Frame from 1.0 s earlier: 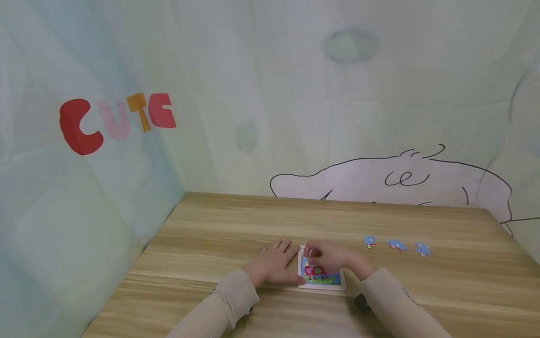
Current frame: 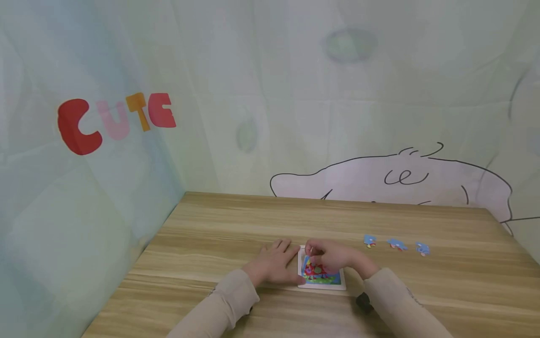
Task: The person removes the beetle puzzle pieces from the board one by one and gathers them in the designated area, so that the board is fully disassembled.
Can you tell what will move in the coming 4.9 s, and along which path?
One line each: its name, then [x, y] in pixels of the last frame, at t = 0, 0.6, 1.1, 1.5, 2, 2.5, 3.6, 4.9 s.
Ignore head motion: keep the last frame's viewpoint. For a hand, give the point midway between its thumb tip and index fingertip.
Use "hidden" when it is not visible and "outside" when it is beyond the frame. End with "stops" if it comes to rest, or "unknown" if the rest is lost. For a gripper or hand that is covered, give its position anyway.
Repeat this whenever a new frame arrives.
multicolored puzzle piece with blue edge: [310, 263] [326, 254] [353, 263] [360, 270] [368, 274] [372, 274] stops
right hand: [299, 257] [317, 249] [341, 257] [349, 264] [355, 267] [359, 267] [360, 268] [334, 251]

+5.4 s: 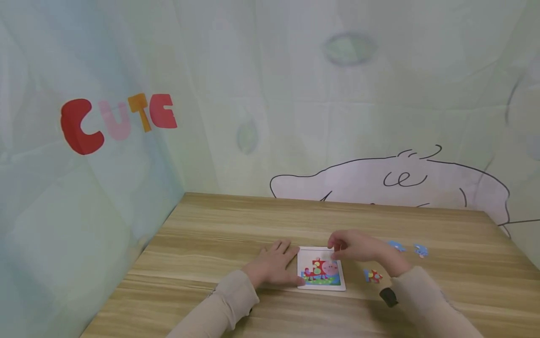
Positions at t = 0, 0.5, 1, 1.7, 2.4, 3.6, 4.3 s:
right hand: [319, 252] [311, 255] [306, 259] [304, 265] [305, 267] [306, 265] [308, 260]

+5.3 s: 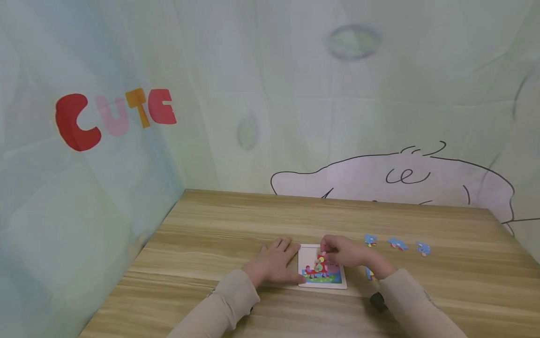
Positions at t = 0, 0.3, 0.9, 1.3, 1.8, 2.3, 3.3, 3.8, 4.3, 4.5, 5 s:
red spotted puzzle piece: [321, 262] [322, 262] [323, 261] [328, 259] [347, 260] [364, 261] [386, 263] [401, 266] [408, 272] stops
right hand: [312, 254] [313, 254] [314, 252] [319, 250] [336, 251] [352, 252] [374, 255] [388, 258] [394, 263] stops

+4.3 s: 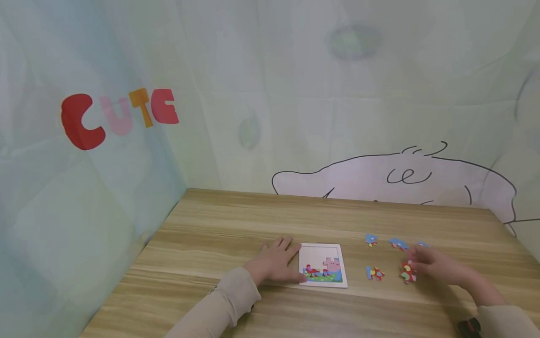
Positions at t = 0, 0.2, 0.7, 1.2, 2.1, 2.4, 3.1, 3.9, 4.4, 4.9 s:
right hand: [395, 262] [395, 263] [396, 263] [396, 264] [388, 250] [381, 247] [353, 246] [328, 249] [319, 255] [315, 261]

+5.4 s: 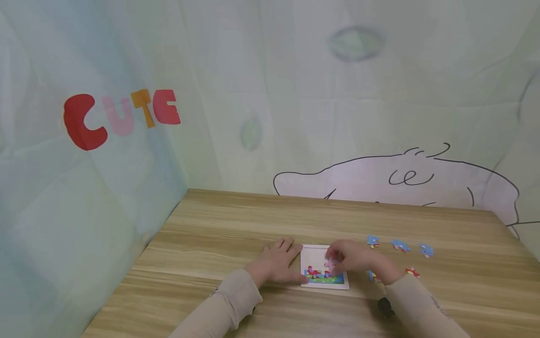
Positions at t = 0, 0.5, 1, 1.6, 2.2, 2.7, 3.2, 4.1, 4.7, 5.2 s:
pink puzzle piece: [333, 265] [333, 264] [333, 264] [333, 265] [337, 263] [356, 262] [387, 265] [424, 271] [442, 278] [443, 281]
right hand: [318, 265] [319, 264] [319, 263] [319, 260] [323, 256] [341, 255] [370, 257] [409, 265] [423, 270] [423, 272]

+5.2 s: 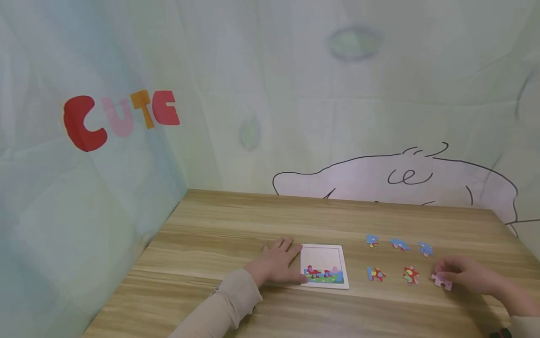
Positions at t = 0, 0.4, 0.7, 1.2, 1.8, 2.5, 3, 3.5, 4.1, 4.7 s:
right hand: [422, 271] [420, 272] [419, 271] [415, 262] [369, 247] [314, 255] [302, 260] [296, 266] [298, 270] [299, 274]

